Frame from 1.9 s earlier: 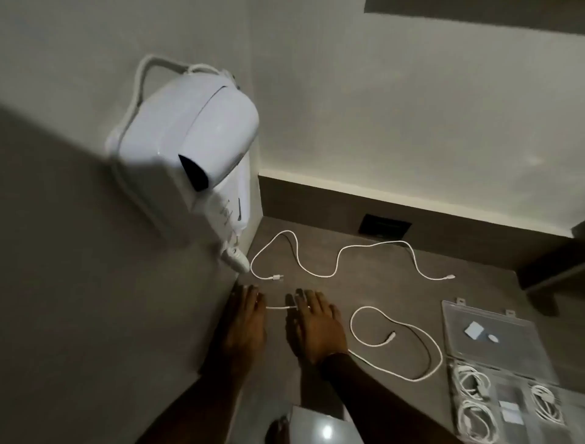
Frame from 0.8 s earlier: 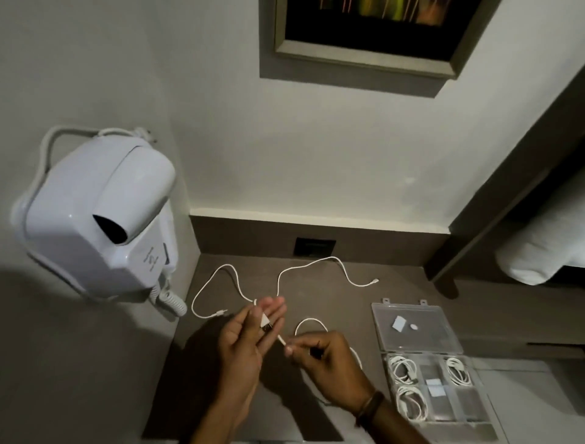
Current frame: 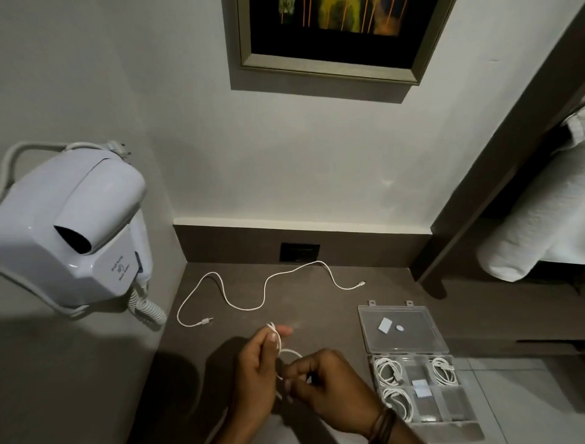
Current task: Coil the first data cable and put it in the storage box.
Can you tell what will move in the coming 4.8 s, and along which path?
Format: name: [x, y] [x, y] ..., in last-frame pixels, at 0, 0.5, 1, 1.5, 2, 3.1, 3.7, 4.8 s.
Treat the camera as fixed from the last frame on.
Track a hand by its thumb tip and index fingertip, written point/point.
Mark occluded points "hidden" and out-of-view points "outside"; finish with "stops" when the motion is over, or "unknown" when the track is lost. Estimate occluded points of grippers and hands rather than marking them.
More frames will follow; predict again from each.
white data cable: [278, 346] [284, 349] [293, 366] [283, 360] [280, 336] [283, 341] [269, 343] [279, 359]
left hand: [271, 335]/[289, 334] [274, 333]/[292, 334] [290, 353]/[305, 366] [280, 347]/[292, 355] [277, 331]/[284, 339] [264, 332]/[267, 353] [260, 331]/[274, 342] [275, 352]/[290, 350]
right hand: [292, 379]/[282, 387] [298, 351]/[292, 350] [296, 327]/[293, 327] [292, 347]/[283, 347] [291, 361]/[271, 360] [284, 360]/[275, 349] [289, 361]/[280, 349] [275, 366]/[273, 359]

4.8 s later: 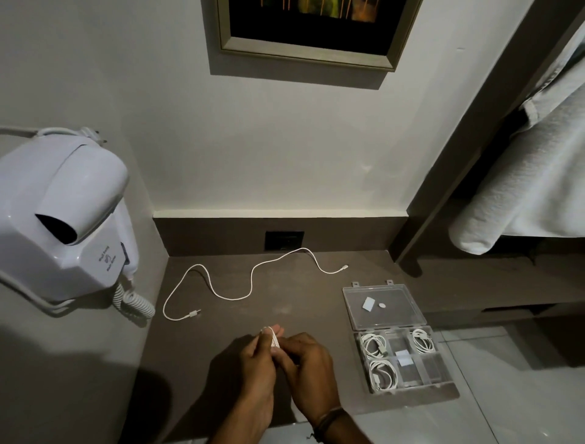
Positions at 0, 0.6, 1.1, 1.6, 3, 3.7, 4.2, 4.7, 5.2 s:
white data cable: [273, 339] [300, 342] [316, 359] [329, 364] [326, 369] [361, 358] [414, 380] [407, 371] [403, 372]
left hand: [269, 333]/[283, 330] [301, 348]/[300, 346] [311, 350]/[314, 335] [319, 351]/[326, 337] [314, 352]/[319, 342] [357, 353]/[361, 342] [418, 372]/[419, 364] [407, 368]/[406, 363] [405, 370]/[403, 362]
right hand: [271, 345]/[267, 340] [299, 343]/[296, 339] [318, 353]/[310, 353] [327, 357]/[320, 353] [315, 374]/[325, 364] [371, 362]/[372, 366] [436, 378]/[433, 375] [421, 365]/[429, 364] [424, 358]/[420, 357]

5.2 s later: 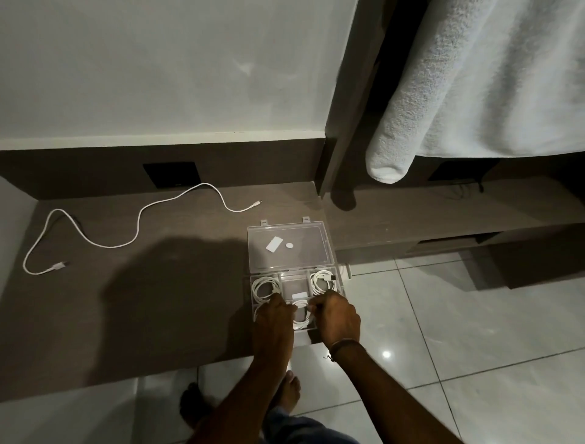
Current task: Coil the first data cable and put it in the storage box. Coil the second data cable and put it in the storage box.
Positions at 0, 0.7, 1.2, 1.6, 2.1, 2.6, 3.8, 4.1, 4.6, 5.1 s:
white data cable: [138, 228] [138, 228] [138, 228] [136, 224] [137, 210] [111, 250] [109, 262] [69, 250] [98, 249] [98, 291]
left hand: [292, 315]/[294, 307] [299, 317]/[293, 299] [211, 293]/[209, 285] [52, 264]/[49, 270] [49, 249]/[55, 244] outside outside/[3, 262] outside outside outside
right hand: [313, 303]/[311, 301] [312, 303]/[309, 299] [235, 282]/[235, 278] [79, 248]/[89, 246] [4, 232]/[5, 221] outside/[61, 225] [47, 237]/[47, 237] [12, 304]/outside [51, 265]/[34, 273] [34, 246]/[31, 243]

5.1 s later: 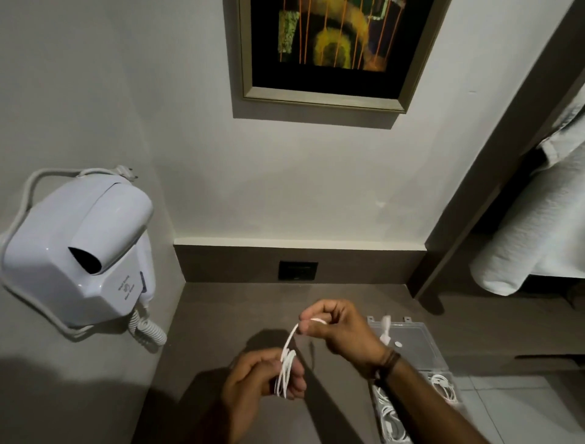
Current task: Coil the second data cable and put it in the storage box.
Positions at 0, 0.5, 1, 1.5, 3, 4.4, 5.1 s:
white data cable: [285, 369] [290, 377] [266, 343] [284, 358] [333, 398] [467, 424] [461, 424]
left hand: [282, 360]/[303, 369] [286, 363]/[301, 381] [253, 331]/[270, 330] [272, 344]/[292, 344] [344, 391]/[323, 386] [471, 414]/[465, 404] [463, 416]/[450, 409]
right hand: [301, 325]/[301, 322] [303, 348]/[300, 345] [284, 363]/[275, 348] [291, 375]/[293, 361] [328, 404]/[323, 395] [479, 432]/[471, 423] [474, 421]/[472, 414]

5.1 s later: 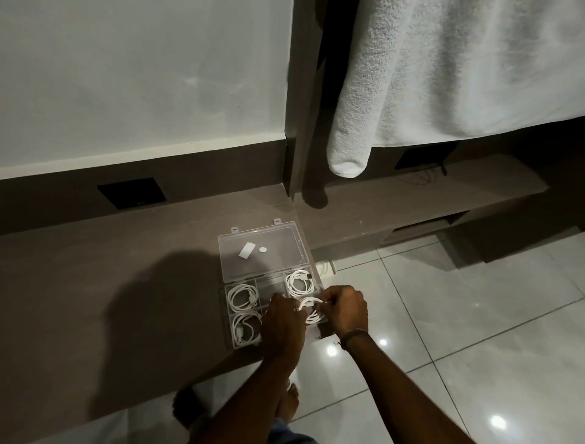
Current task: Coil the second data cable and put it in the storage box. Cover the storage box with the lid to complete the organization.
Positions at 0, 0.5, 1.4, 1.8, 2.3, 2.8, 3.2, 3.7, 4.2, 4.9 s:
clear plastic storage box with hinged lid: [271, 281] [271, 281] [271, 281] [271, 281] [269, 279] [269, 276] [275, 304] [276, 303] [276, 303] [252, 220]
left hand: [305, 307]/[297, 302] [300, 315]/[287, 310] [303, 303]/[292, 299] [304, 309]/[300, 304] [226, 265]/[218, 262] [200, 242]/[214, 249] [247, 306]/[245, 303] [253, 376]/[255, 348] [253, 359]/[255, 339] [228, 244]/[235, 233]
right hand: [319, 307]/[318, 301] [308, 303]/[317, 301] [306, 311]/[321, 305] [309, 308]/[316, 304] [302, 245]/[300, 242] [303, 225]/[294, 232] [311, 286]/[305, 283] [316, 331]/[300, 309] [323, 355]/[314, 323] [274, 240]/[271, 216]

